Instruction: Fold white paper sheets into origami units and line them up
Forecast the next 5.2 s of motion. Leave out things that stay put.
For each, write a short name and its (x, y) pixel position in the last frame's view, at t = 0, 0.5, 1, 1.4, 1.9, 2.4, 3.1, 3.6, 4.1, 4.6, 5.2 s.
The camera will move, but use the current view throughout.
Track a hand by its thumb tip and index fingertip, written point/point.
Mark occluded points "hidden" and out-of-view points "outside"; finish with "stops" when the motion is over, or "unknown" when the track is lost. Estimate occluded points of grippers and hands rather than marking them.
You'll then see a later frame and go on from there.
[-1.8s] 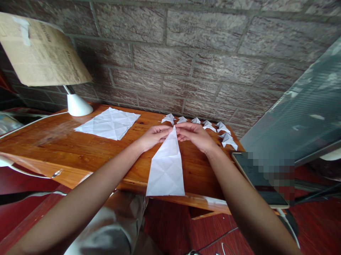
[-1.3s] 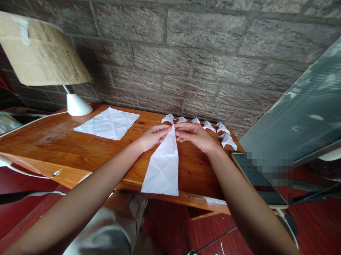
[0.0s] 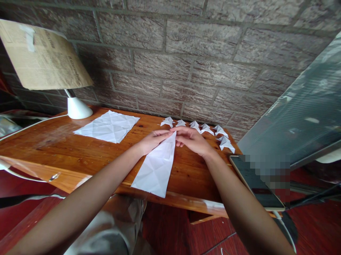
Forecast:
folded white paper sheet: (158, 166) (157, 170) (158, 163) (165, 155) (164, 152) (165, 152) (164, 153) (165, 154) (166, 156) stops
left hand: (173, 134)/(176, 135) (174, 136)/(177, 139) (172, 131)/(174, 133) (175, 138)/(176, 126) (171, 133)/(171, 134) (172, 132)/(171, 131) (172, 134)/(170, 134) (172, 134)/(170, 135) (172, 135)/(174, 132) (173, 139)/(179, 131) (172, 139)/(180, 133)
right hand: (174, 137)/(169, 131) (174, 136)/(172, 135) (170, 146)/(168, 132) (177, 134)/(177, 126) (180, 127)/(180, 125) (180, 128)/(181, 127) (181, 127)/(181, 126) (182, 125)/(181, 125) stops

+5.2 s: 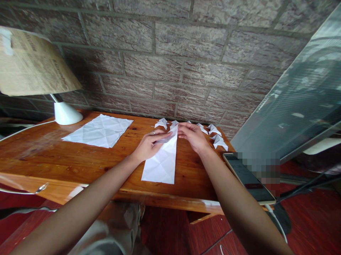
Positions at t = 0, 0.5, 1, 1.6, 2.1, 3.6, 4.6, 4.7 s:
folded white paper sheet: (162, 159) (165, 158) (178, 159) (176, 165) (173, 163) (174, 166) (175, 168) (176, 169)
left hand: (165, 141)/(173, 134) (168, 143)/(174, 134) (176, 122)/(173, 124) (178, 133)/(176, 135) (178, 133)/(176, 135) (178, 131)/(175, 137) (178, 131)/(178, 135) (178, 132)/(178, 135)

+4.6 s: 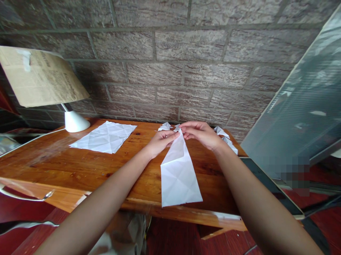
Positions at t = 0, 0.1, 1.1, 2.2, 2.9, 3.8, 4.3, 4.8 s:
folded white paper sheet: (179, 174) (180, 174) (178, 174) (181, 161) (177, 156) (178, 156) (172, 166) (174, 166)
left hand: (181, 134)/(182, 138) (181, 135)/(181, 138) (183, 135)/(181, 142) (184, 140)/(185, 141) (183, 136)/(180, 142) (182, 137)/(181, 142) (180, 134)/(182, 135) (180, 135)/(180, 137)
right hand: (183, 130)/(179, 127) (182, 130)/(179, 128) (181, 130)/(178, 131) (187, 120)/(186, 125) (190, 117)/(188, 122) (188, 119)/(187, 121) (177, 129)/(177, 130) (179, 128)/(180, 129)

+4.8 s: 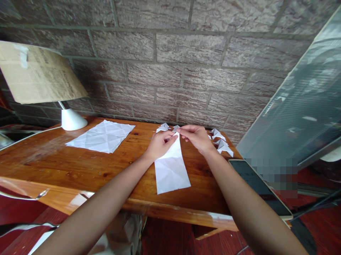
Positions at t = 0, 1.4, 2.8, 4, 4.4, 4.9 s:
folded white paper sheet: (171, 167) (179, 158) (182, 165) (177, 168) stops
right hand: (177, 130)/(178, 131) (184, 124)/(182, 122) (184, 123)/(184, 124) (181, 128)/(180, 127) (181, 129)/(180, 128) (181, 128)/(180, 130)

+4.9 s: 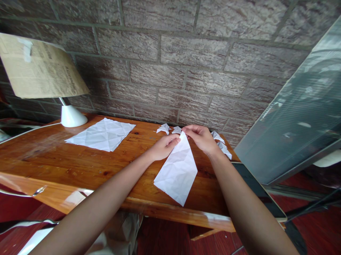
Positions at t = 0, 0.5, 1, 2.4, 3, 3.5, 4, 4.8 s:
folded white paper sheet: (178, 171) (178, 164) (179, 160) (179, 155) (176, 141) (179, 132) (177, 122) (176, 120)
left hand: (183, 138)/(180, 145) (182, 137)/(182, 142) (184, 140)/(183, 143) (180, 135)/(180, 141) (175, 130)/(175, 133) (172, 129)/(173, 126) stops
right hand: (183, 129)/(181, 131) (185, 127)/(183, 126) (187, 125)/(186, 125) (186, 124)/(186, 126) (183, 128)/(180, 130) (187, 129)/(183, 126) (189, 124)/(186, 118) (181, 127)/(183, 131)

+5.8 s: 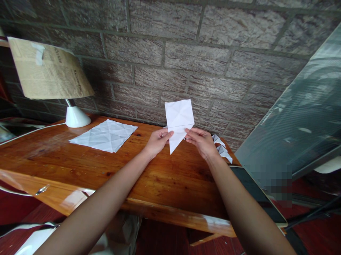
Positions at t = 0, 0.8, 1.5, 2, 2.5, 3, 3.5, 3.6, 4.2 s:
folded white paper sheet: (179, 122) (181, 119) (182, 121) (179, 123) (179, 126) (183, 142) (191, 144) (191, 146) (182, 154)
left hand: (177, 132)/(178, 131) (178, 133)/(180, 132) (178, 134)/(179, 133) (175, 131)/(175, 130) (176, 133)/(175, 131) (175, 132)/(172, 124) (175, 139)/(176, 135) (176, 143)/(179, 139) (182, 142)/(182, 143)
right hand: (185, 130)/(186, 129) (189, 127)/(190, 127) (194, 125)/(195, 124) (187, 129)/(188, 126) (191, 128)/(190, 123) (190, 130)/(187, 129) (193, 131)/(192, 127) (193, 132)/(193, 129) (182, 138)/(180, 136)

